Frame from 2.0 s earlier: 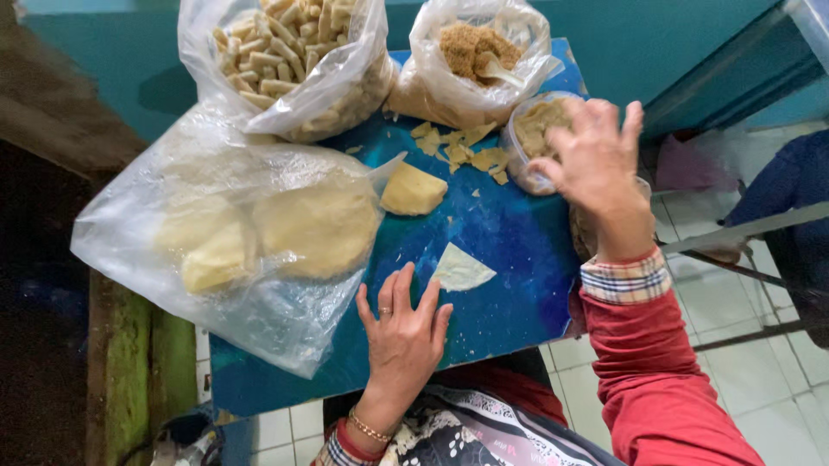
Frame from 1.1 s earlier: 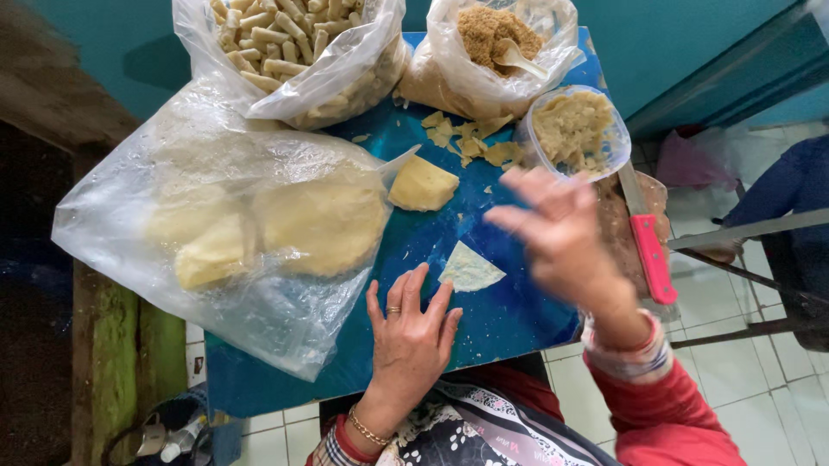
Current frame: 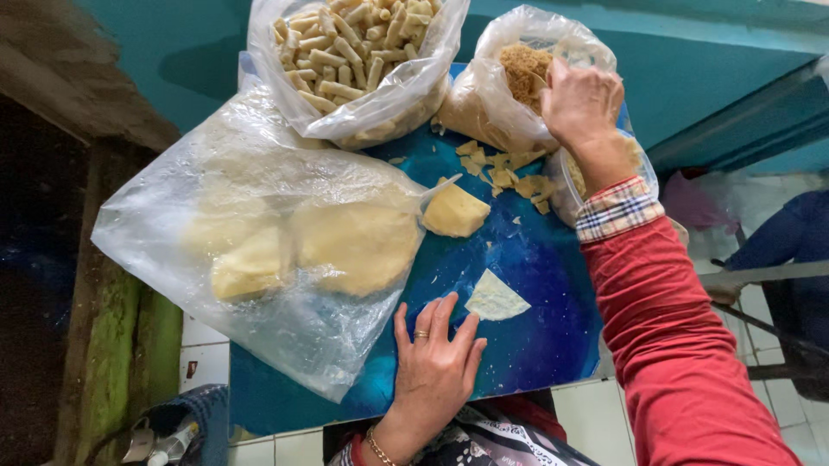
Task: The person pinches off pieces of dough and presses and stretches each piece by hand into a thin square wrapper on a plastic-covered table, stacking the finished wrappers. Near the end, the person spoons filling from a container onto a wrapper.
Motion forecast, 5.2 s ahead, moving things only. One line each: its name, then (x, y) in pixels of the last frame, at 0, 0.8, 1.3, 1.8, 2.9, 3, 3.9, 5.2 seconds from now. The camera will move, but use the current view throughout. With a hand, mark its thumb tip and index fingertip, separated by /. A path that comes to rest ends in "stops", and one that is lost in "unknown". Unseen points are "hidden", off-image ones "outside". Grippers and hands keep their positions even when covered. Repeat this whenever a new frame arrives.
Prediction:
small plastic spoon: hidden (541, 239) (522, 313) (522, 309) (550, 275) (565, 247) (554, 99) (554, 99)
left hand: (483, 344)/(474, 317) (483, 350)/(479, 326) (494, 350)/(497, 319) (502, 345)/(511, 312) (484, 342)/(481, 320) (484, 345)/(479, 324) (468, 330)/(456, 308) (489, 320)/(485, 309)
right hand: (543, 87)/(555, 82) (570, 243)/(561, 242) (542, 317)/(543, 309) (543, 316)/(543, 303) (573, 282)/(569, 280) (590, 252)/(586, 253) (565, 201)/(561, 202) (531, 320)/(536, 304)

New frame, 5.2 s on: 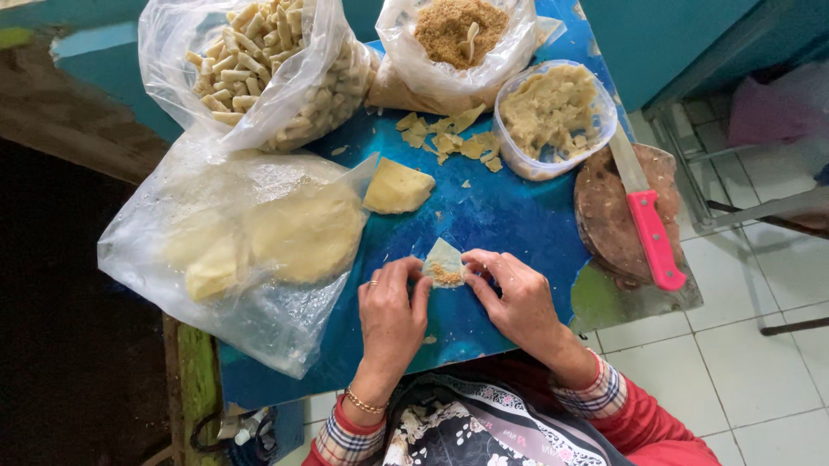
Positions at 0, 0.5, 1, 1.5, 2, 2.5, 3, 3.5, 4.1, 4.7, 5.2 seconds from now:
thin triangular pastry wrapper: (444, 264) (441, 260) (444, 262) (444, 263) (441, 253) (444, 262) (448, 267) (445, 267) (445, 258) (436, 235) (261, 30)
left hand: (428, 281)/(420, 270) (435, 279)/(424, 260) (437, 280)/(430, 266) (438, 296)/(439, 283) (433, 273)/(432, 272) (438, 290)/(433, 284) (439, 278)/(437, 279) (433, 279)/(433, 275) (426, 269)/(432, 246) (409, 281)/(414, 254) (405, 281)/(406, 262)
right hand: (468, 274)/(468, 258) (458, 273)/(457, 259) (460, 278)/(459, 263) (456, 302)/(451, 276) (446, 271)/(449, 263) (447, 284)/(451, 278) (450, 289)/(453, 281) (449, 278)/(450, 266) (450, 272)/(441, 247) (427, 242)/(420, 219) (241, 14)/(220, 3)

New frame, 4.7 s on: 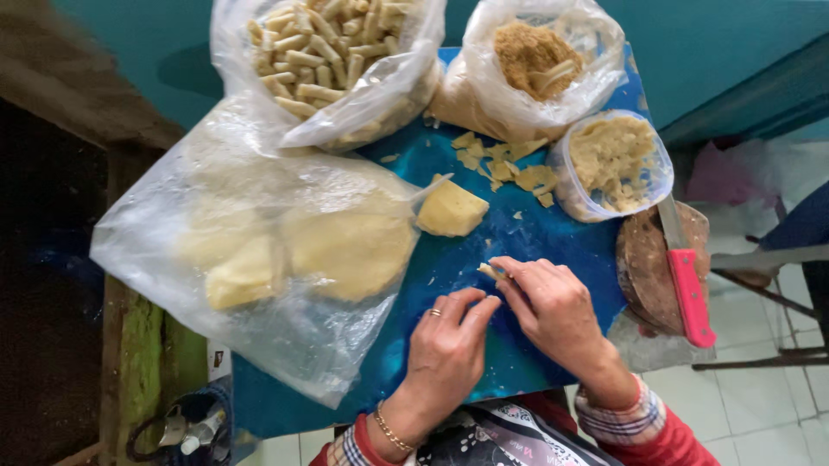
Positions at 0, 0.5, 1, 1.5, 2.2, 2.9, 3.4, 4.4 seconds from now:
thin triangular pastry wrapper: (491, 272) (385, 45) hidden hidden hidden hidden hidden hidden
thin pastry wrapper with small holes: hidden hidden hidden (479, 257) (557, 359) (524, 339) (542, 349) (542, 349)
thin triangular pastry wrapper: hidden hidden hidden (462, 216) (510, 306) (465, 288) (481, 308) (499, 322)
thin triangular pastry wrapper: hidden hidden hidden (462, 216) (510, 306) (465, 288) (481, 308) (499, 322)
left hand: (480, 325)/(494, 299) (481, 327)/(491, 308) (451, 311)/(459, 298) (470, 291)/(475, 256) (506, 325)/(499, 310) (440, 300)/(445, 279) (485, 324)/(484, 295) (508, 350)/(488, 335)
right hand: (500, 285)/(497, 261) (421, 34)/(405, 18) (443, 232)/(451, 213) (459, 182)/(453, 187) (507, 318)/(511, 305) (502, 324)/(509, 294) (490, 336)/(505, 313) (500, 345)/(503, 334)

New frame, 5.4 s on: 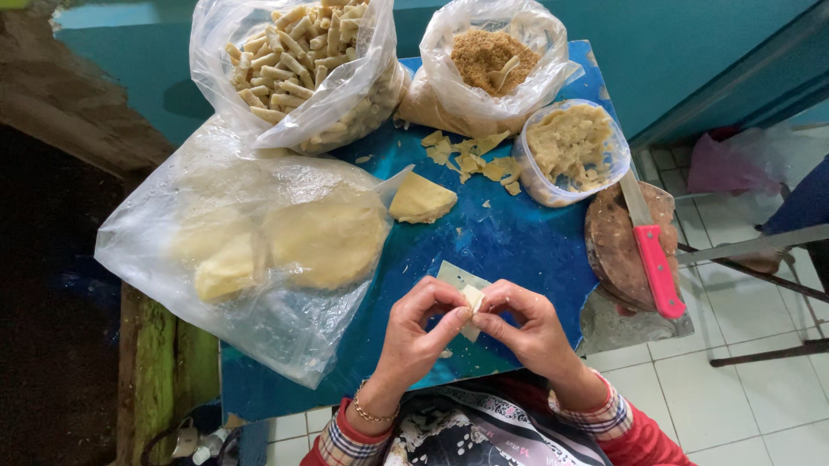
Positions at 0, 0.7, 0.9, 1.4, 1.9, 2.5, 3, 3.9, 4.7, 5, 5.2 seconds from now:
thin triangular pastry wrapper: (471, 308) (474, 314) (480, 316) (483, 312) (485, 314) (504, 316) (513, 302) (439, 311) (435, 313) (430, 324) (440, 326)
thin triangular pastry wrapper: (469, 308) (470, 313) (472, 313) (471, 313) (463, 314) (463, 308) (402, 295) (400, 302) (403, 305) (414, 303) (433, 314)
left hand: (466, 311)/(463, 306) (464, 307)/(462, 304) (465, 311)/(463, 307) (460, 309)/(459, 308) (437, 302)/(441, 300) (431, 301)/(435, 298) (372, 288)/(379, 284) (377, 294)/(386, 291) (382, 295)/(389, 293) (396, 300)/(403, 298) (409, 312)/(417, 308)
right hand: (479, 322)/(481, 316) (484, 321)/(482, 316) (487, 313)/(481, 304) (490, 311)/(487, 303) (498, 310)/(491, 305) (512, 311)/(510, 306) (531, 293)/(527, 282) (460, 321)/(462, 314) (450, 334)/(448, 322) (449, 341)/(451, 323) (459, 330)/(459, 316)

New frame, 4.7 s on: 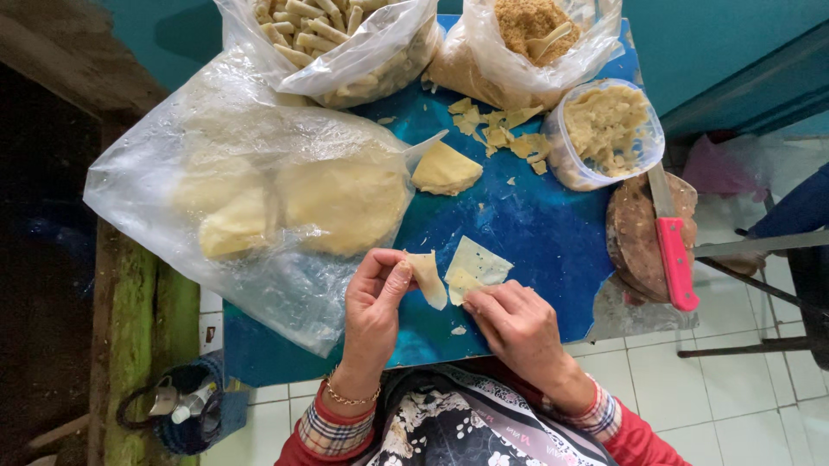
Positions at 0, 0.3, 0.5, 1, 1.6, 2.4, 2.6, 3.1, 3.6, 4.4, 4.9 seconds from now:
thin triangular pastry wrapper: (462, 287) (457, 298) (469, 304) stops
thin triangular pastry wrapper: (426, 277) (437, 276) (455, 289) (481, 316) (460, 330) (467, 334) (465, 336) (464, 324) stops
left hand: (405, 265)/(411, 264) (419, 272)/(425, 270) (431, 285)/(438, 281) (462, 317)/(462, 306) (458, 344)/(446, 315) (457, 349)/(465, 323) (453, 355)/(461, 330) (458, 343)/(463, 327) (452, 337)/(451, 333) (447, 337)/(439, 338) (449, 339)/(441, 340)
right hand: (467, 310)/(468, 298) (466, 317)/(471, 299) (478, 307)/(479, 293) (490, 329)/(486, 301) (472, 331)/(474, 318) (476, 329)/(481, 320) (477, 331)/(484, 325) (469, 315)/(479, 309) (464, 308)/(472, 299) (570, 189)/(589, 172) (569, 194)/(603, 173)

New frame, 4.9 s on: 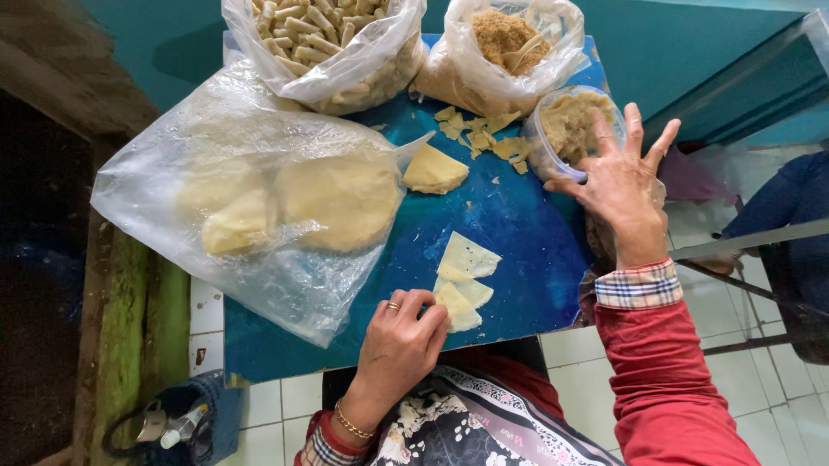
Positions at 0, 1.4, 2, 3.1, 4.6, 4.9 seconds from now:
right hand: (551, 190)/(580, 170) (558, 190)/(576, 168) (498, 264)/(448, 253) (469, 281)/(458, 234) (576, 179)/(569, 161) (559, 202)/(568, 180)

